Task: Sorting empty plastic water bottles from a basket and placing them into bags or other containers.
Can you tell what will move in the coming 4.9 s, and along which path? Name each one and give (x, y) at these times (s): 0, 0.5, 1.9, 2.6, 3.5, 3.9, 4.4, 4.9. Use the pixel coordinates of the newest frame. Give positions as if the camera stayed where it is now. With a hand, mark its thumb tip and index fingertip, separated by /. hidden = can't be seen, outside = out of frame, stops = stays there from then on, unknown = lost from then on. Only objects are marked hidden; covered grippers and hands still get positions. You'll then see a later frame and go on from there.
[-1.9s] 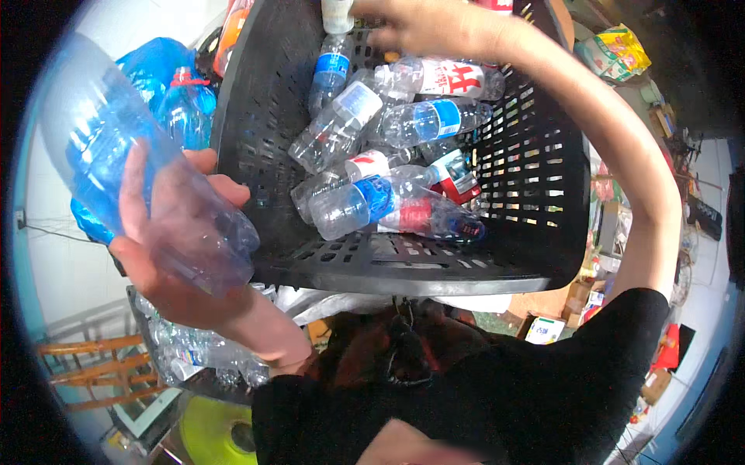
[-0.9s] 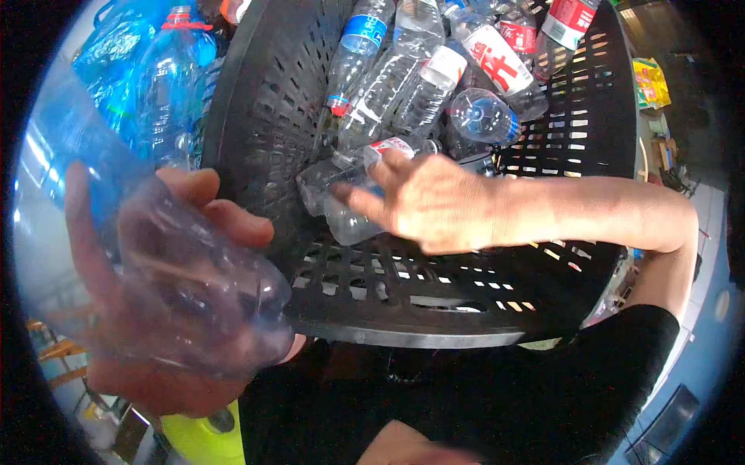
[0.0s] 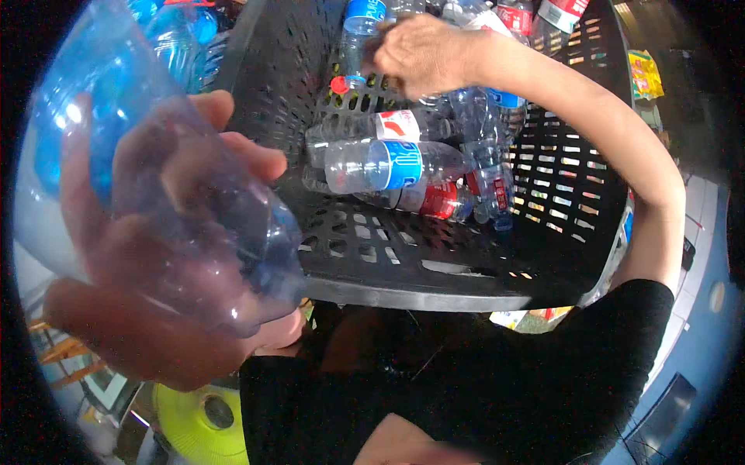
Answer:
bluish unlabeled bottle with yellow neck ring: (151, 186) (147, 200) (125, 169) (91, 131) (87, 182) (83, 125) (227, 9) (361, 44)
clear bottle with blue label: (501, 95) (501, 95) hidden (475, 136) (440, 193) stops
clear bottle with blue label: (393, 165) (408, 38) (388, 8) stops
left hand: (346, 337)/(106, 109) (42, 256)/(135, 78) (194, 350)/(50, 129) (332, 316)/(46, 278) (321, 282)/(163, 124) (282, 352)/(115, 118) (257, 179)/(157, 72) (285, 310)/(256, 39)
right hand: (405, 83)/(389, 69) (399, 14)/outside (454, 86)/(446, 79) (432, 87)/(449, 100) (482, 66)/(481, 63) (448, 76)/(455, 58) (478, 37)/(471, 25) unknown

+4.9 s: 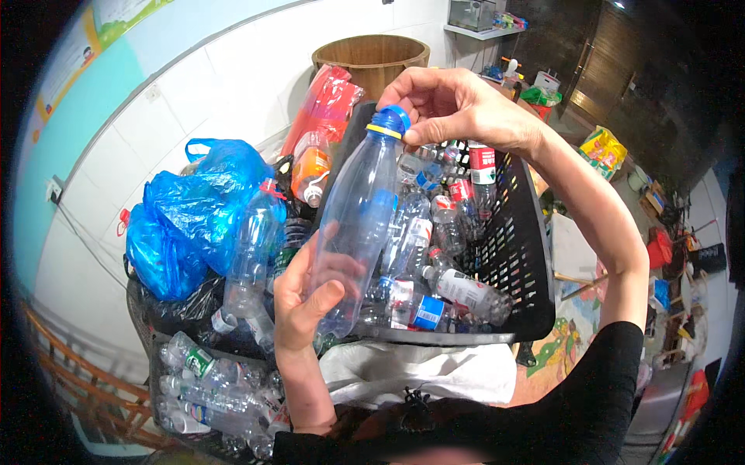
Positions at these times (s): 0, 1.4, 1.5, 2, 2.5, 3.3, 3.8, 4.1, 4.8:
bluish unlabeled bottle with yellow neck ring: (355, 227) (316, 219) (314, 230) (426, 216) (448, 250) stops
blue bottle cap: (395, 117) hidden hidden (500, 201) (496, 191) (494, 192) (509, 181) (516, 175) (514, 147)
clear bottle with blue label: (427, 178) (427, 178) (427, 178) (427, 178) (427, 178) (427, 178) (427, 178) (425, 181) (416, 197)
bluish bottle with blue neck ring: (398, 229) (398, 229) (398, 229) hidden hidden (436, 205) (390, 277) stops
left hand: (336, 283)/(325, 224) (331, 258)/(288, 219) (327, 258)/(296, 224) (423, 230)/(409, 199) (381, 240)/(409, 239) (419, 226)/(439, 190) (419, 213)/(400, 201) (443, 187)/(447, 157) (482, 180)/(484, 154)
right hand: (405, 145)/(386, 113) (488, 138)/(493, 117) (482, 147)/(485, 127) (500, 218)/(497, 189) (495, 205)/(494, 184) (496, 195)/(484, 182) (513, 181)/(501, 172) (522, 176)/(509, 163) (520, 158)/(507, 131)

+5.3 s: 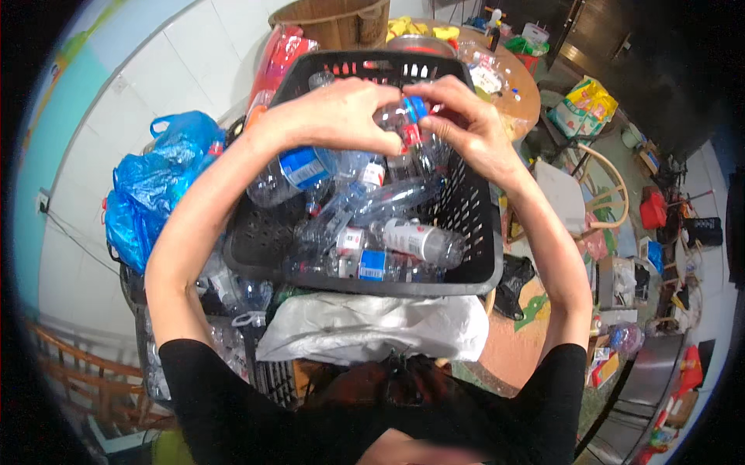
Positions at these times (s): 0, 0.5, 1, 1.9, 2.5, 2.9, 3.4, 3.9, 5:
blue bottle cap: (418, 107) (452, 160) (452, 160) (446, 173) (441, 173) (431, 146) (410, 124) (379, 84) (381, 100)
clear bottle with blue label: (374, 265) (374, 265) (373, 272) (352, 189) (357, 191) (346, 173) (317, 189) (279, 155) (331, 151)
clear bottle with blue label: (312, 163) hidden hidden (333, 134) stops
left hand: (388, 143)/(390, 113) (378, 160)/(387, 132) (367, 278)/(372, 255) (336, 219)/(357, 174) (342, 221)/(357, 169) (328, 195)/(339, 139) (291, 181)/(334, 179) (286, 175)/(278, 107) (354, 174)/(332, 138)
right hand: (423, 126)/(410, 94) (450, 175)/(449, 153) (452, 174)/(450, 151) (449, 190)/(437, 159) (443, 186)/(435, 161) (432, 162)/(423, 135) (417, 142)/(400, 110) (369, 89)/(359, 58) (388, 109)/(374, 86)

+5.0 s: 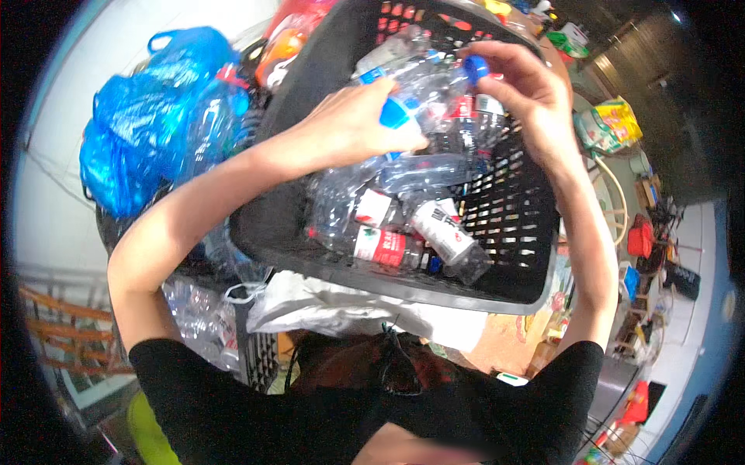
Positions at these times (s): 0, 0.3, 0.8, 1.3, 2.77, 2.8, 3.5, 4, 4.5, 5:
blue bottle cap: (476, 70) (485, 86) hidden hidden (580, 86) (580, 86) (568, 89) (563, 92) hidden hidden
clear bottle with blue label: (402, 110) (418, 118) (400, 114) hidden (425, 140) stops
clear cola bottle with red label and cap: (467, 108) (467, 108) (467, 108) hidden hidden hidden hidden (472, 128) (427, 123) (402, 90)
clear bottle with red and white label: (489, 110) (489, 110) (489, 110) (489, 110) (489, 110) (489, 110) (489, 110) (501, 122) (470, 156) (470, 156)
left hand: (419, 146)/(391, 90) (430, 151)/(404, 95) (416, 134)/(391, 109) (392, 125)/(410, 99) (465, 106)/(453, 105) (467, 106)/(454, 104) (462, 120)/(452, 120) (497, 129)/(489, 130) (455, 138)/(455, 88) (388, 122)/(490, 81)
right hand: (481, 84)/(472, 50) (491, 103)/(486, 58) (532, 85)/(534, 61) (554, 79)/(559, 59) (591, 87)/(597, 78) (593, 88)/(598, 78) (585, 84)/(586, 75) (584, 83)/(567, 65) (528, 60)/(501, 53) (514, 72)/(492, 97)

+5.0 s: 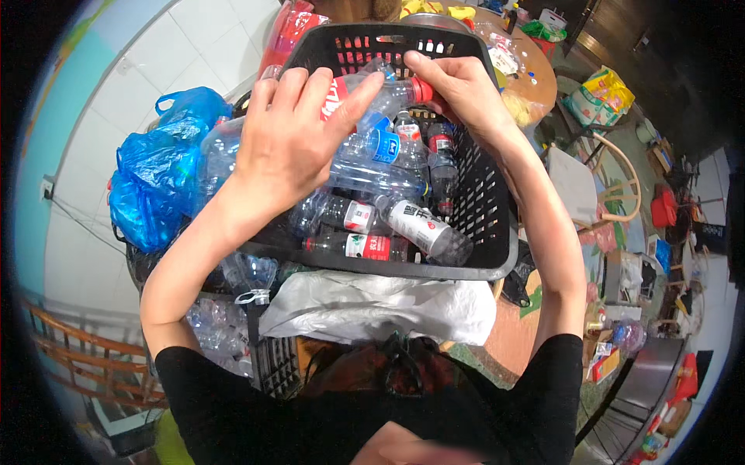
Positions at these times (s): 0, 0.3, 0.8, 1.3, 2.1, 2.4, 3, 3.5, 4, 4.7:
blue bottle cap: hidden hidden (612, 177) hidden hidden hidden (426, 81) hidden hidden hidden
clear bottle with blue label: (382, 145) (382, 145) (382, 145) (382, 145) (382, 145) (382, 145) (382, 145) (382, 145) (352, 109) (231, 138)
clear cola bottle with red label and cap: (326, 107) (334, 128) (501, 153) (401, 331) hidden hidden hidden hidden hidden hidden
left hand: (321, 133)/(375, 77) (324, 148)/(356, 68) (368, 327)/(374, 292) (362, 352)/(371, 347) (322, 371)/(327, 362) (333, 341)/(334, 322) (284, 327)/(295, 294) (270, 258)/(252, 170) (264, 207)/(265, 182) (258, 185)/(220, 170)
right hand: (407, 62)/(408, 90) (405, 66)/(404, 85) (611, 141)/(595, 120) (434, 354)/(447, 333) (447, 341)/(441, 327) (518, 215)/(515, 211) (401, 46)/(405, 79) (406, 123)/(405, 118) (350, 126)/(361, 113) (375, 200)/(359, 153)

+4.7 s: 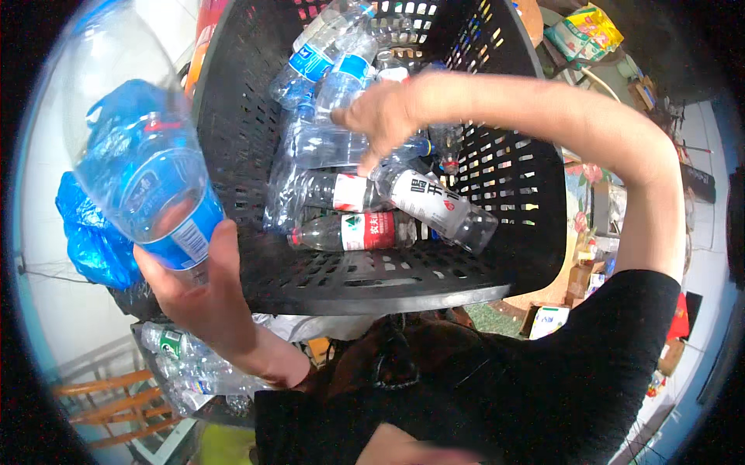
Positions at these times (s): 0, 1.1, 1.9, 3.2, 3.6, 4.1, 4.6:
blue bottle cap: hidden hidden hidden hidden hidden (415, 169) (365, 149)
clear bottle with blue label: (151, 174) (128, 251) (115, 277) (123, 264) (147, 251) (126, 248) (128, 228)
blue bottle cap: (434, 234) (434, 234) (434, 234) hidden hidden (390, 179) (334, 142)
left hand: (215, 217)/(159, 211) (168, 273)/(125, 263) (134, 319)/(146, 245) (137, 305)/(167, 239) (153, 324)/(146, 259) (150, 289)/(131, 242) (190, 254)/(145, 238)
right hand: (369, 175)/(336, 114) (320, 194)/(276, 199) (363, 176)/(352, 169) (449, 226)/(450, 224) (440, 231)/(440, 228) (390, 171)/(396, 180) (345, 129)/(338, 141)

